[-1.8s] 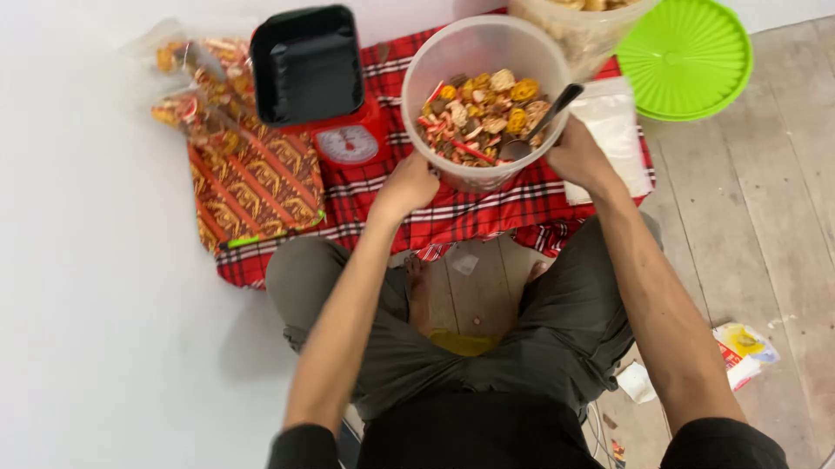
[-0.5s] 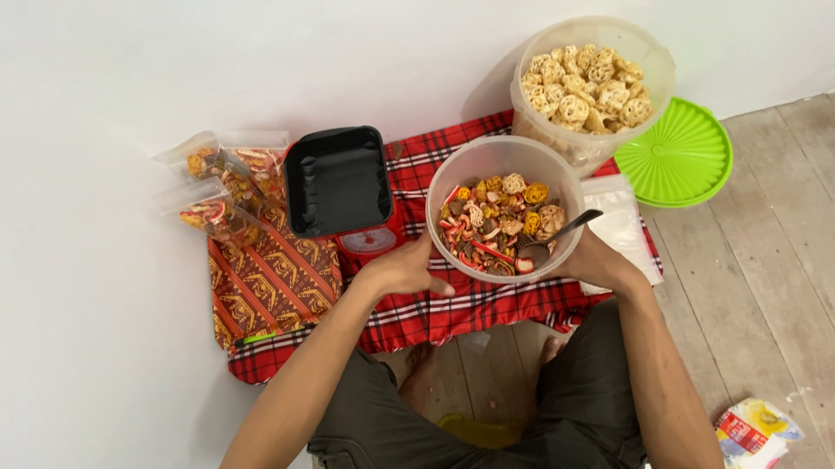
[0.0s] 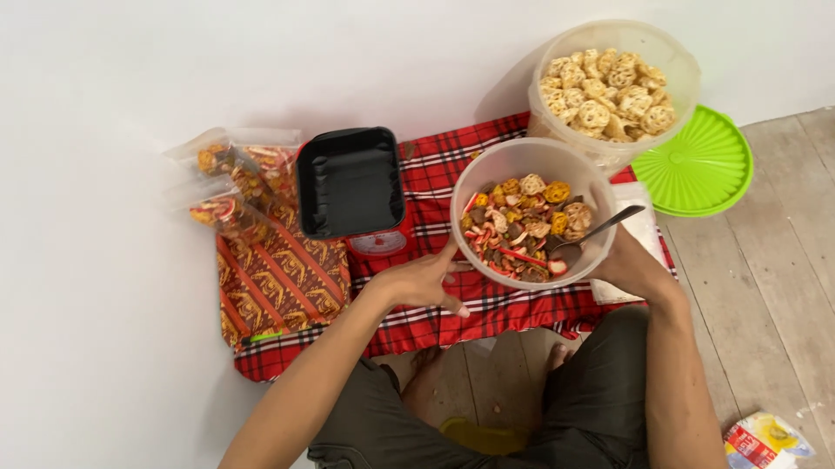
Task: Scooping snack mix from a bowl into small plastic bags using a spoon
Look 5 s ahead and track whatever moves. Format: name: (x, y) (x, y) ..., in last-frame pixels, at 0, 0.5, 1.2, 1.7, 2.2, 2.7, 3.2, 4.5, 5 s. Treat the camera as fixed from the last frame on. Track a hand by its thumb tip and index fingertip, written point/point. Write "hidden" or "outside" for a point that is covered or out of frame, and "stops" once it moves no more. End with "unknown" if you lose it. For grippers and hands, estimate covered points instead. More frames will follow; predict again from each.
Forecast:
red kitchen scale with black tray: (355, 193) (355, 193) (360, 192) (382, 212) stops
metal spoon: (590, 234) (590, 234) (590, 234) (590, 234) (590, 234) (590, 234) (596, 241) (580, 220) (561, 221)
left hand: (463, 316)/(455, 230) (383, 289)/(366, 317) (373, 272)/(365, 247) (381, 284)/(371, 246) (395, 351)/(385, 342) (396, 381)/(372, 365) (548, 207)/(537, 201) (528, 95)/(527, 61) (524, 89)/(535, 62)
right hand: (558, 284)/(561, 237) (497, 337)/(503, 335) (394, 242)/(402, 217) (420, 252)/(420, 231) (462, 326)/(467, 303) (509, 349)/(514, 328) (588, 214)/(596, 198) (584, 223)/(581, 205) (560, 224)/(555, 220)

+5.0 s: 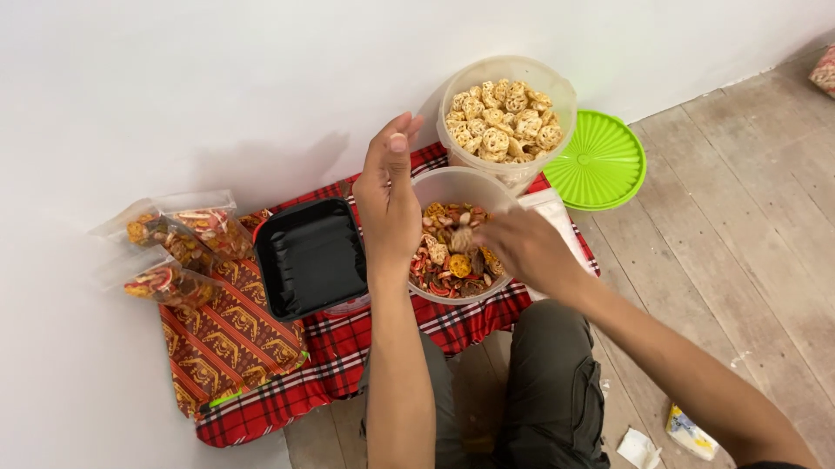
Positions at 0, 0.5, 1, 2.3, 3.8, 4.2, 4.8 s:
metal spoon: (470, 240) (471, 295) (479, 285) (496, 224) hidden hidden hidden
left hand: (398, 142)/(410, 113) (393, 145)/(421, 121) (379, 145)/(406, 124) (422, 151)/(430, 137) (464, 205)/(462, 175) (459, 193)/(474, 153) (464, 231)/(471, 175)
right hand: (476, 240)/(473, 236) (490, 307)/(483, 300) (496, 296)/(492, 290) (508, 233)/(500, 223) (487, 216)/(476, 171) (513, 200)/(487, 169) (485, 192)/(492, 127)

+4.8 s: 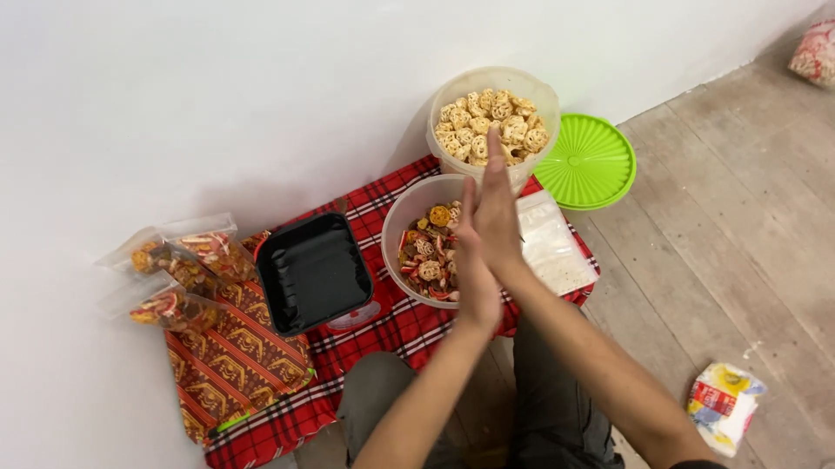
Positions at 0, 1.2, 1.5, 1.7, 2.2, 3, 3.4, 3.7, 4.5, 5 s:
clear zip plastic bag: (555, 244) (555, 244) (555, 244) (555, 244) (533, 238) (608, 210) (591, 245) (511, 250) (394, 196) (395, 211)
left hand: (459, 233)/(463, 181) (433, 170)/(442, 161) (491, 207)/(503, 194) (593, 284)/(582, 261) (556, 269)/(501, 251) (570, 264)/(572, 235) (559, 239)/(551, 199) (469, 237)/(469, 221) (410, 217)/(412, 197) (419, 219)/(410, 192)
right hand: (478, 196)/(480, 135) (508, 220)/(482, 186) (636, 187)/(591, 172) (606, 200)/(576, 201) (556, 251)/(569, 244) (647, 239)/(651, 228) (635, 254)/(631, 242) (567, 240)/(558, 234) (431, 231)/(422, 186) (439, 239)/(423, 204)

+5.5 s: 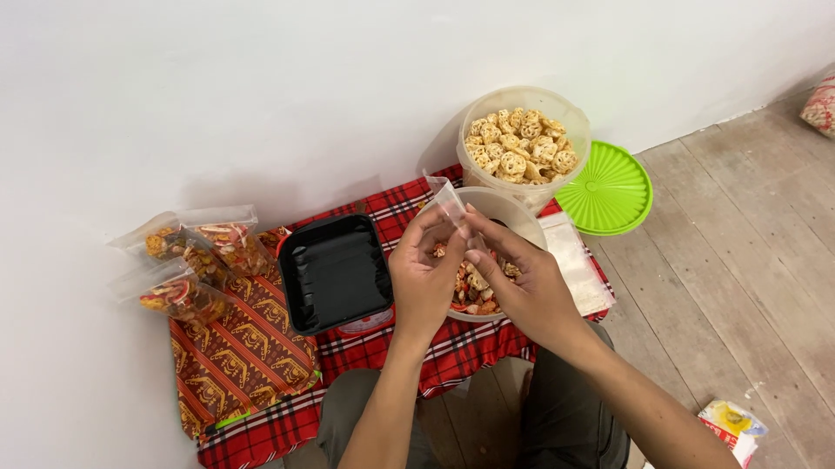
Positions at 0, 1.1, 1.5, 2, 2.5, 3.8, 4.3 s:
metal spoon: (498, 225) (498, 225) (498, 225) (498, 225) (498, 225) (498, 225) (525, 232)
clear zip plastic bag: (450, 212) (458, 216) (461, 219) (476, 252) (478, 252) (476, 260) (457, 232)
left hand: (467, 230)/(456, 207) (470, 254)/(461, 273) (484, 266)/(457, 202) (518, 274)/(464, 213) (503, 263)/(459, 227) (485, 245)/(461, 226) (490, 245)/(415, 171)
right hand: (468, 256)/(465, 211) (505, 216)/(510, 230) (500, 246)/(497, 250) (507, 248)/(502, 259) (484, 285)/(480, 282) (524, 263)/(518, 222) (553, 248)/(549, 232)

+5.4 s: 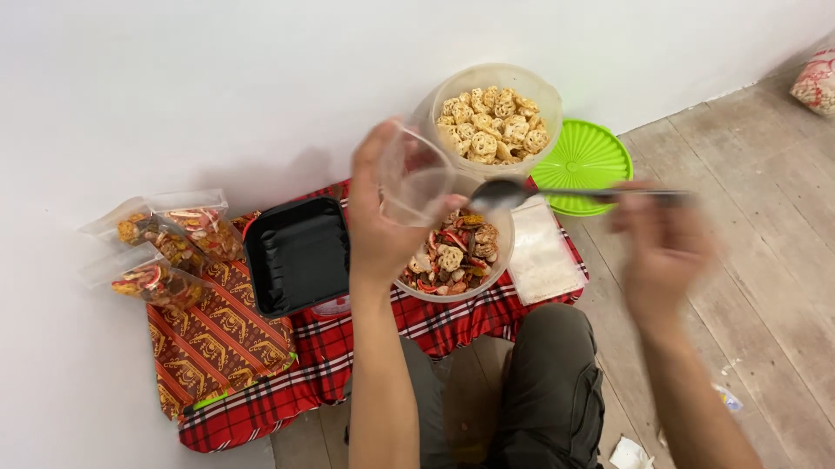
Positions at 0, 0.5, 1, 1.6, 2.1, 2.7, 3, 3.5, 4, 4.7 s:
metal spoon: (568, 194) (516, 213) (491, 198) (496, 192) (499, 188) (538, 142) (540, 147) (528, 167) (530, 184) (473, 215)
clear zip plastic bag: (417, 182) (471, 201) (464, 195) (491, 204) (491, 204) (539, 155) (541, 159) (537, 169) (523, 188) (507, 218)
left hand: (463, 205)/(405, 125) (500, 216)/(458, 146) (494, 212)/(446, 143) (509, 216)/(492, 169) (527, 251)/(459, 143) (440, 165)/(437, 151) (432, 164)/(435, 162) (431, 175)/(434, 177) (550, 257)/(488, 145) (562, 215)/(580, 174)
right hand: (632, 196)/(628, 193) (564, 221)/(557, 208) (540, 205)/(533, 205) (502, 208)/(492, 219) (538, 199)/(520, 193) (626, 146)/(608, 153) (627, 150)/(610, 157) (601, 184)/(596, 173) (570, 204)/(566, 194) (554, 221)/(560, 248)

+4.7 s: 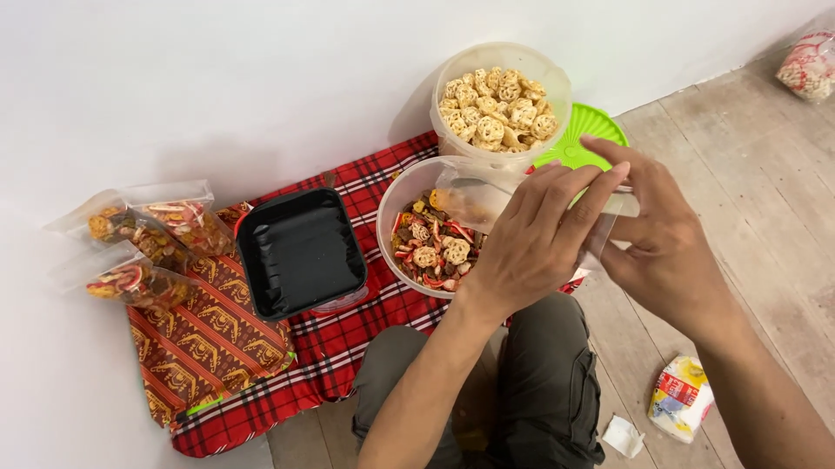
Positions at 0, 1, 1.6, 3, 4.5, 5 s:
metal spoon: (493, 211) (515, 213) (523, 206) (504, 228) (505, 197) (499, 196)
clear zip plastic bag: (532, 215) (525, 223) (540, 203) (492, 222) (522, 191) (511, 190)
left hand: (592, 211)/(616, 169) (571, 228)/(619, 164) (612, 230)/(590, 156) (483, 221)/(531, 187) (537, 217)/(498, 130) (529, 209)/(494, 112)
right hand: (583, 218)/(589, 246) (606, 221)/(600, 216) (601, 235)/(594, 219) (575, 170)/(542, 179) (531, 168)/(529, 174) (504, 179)/(508, 196)

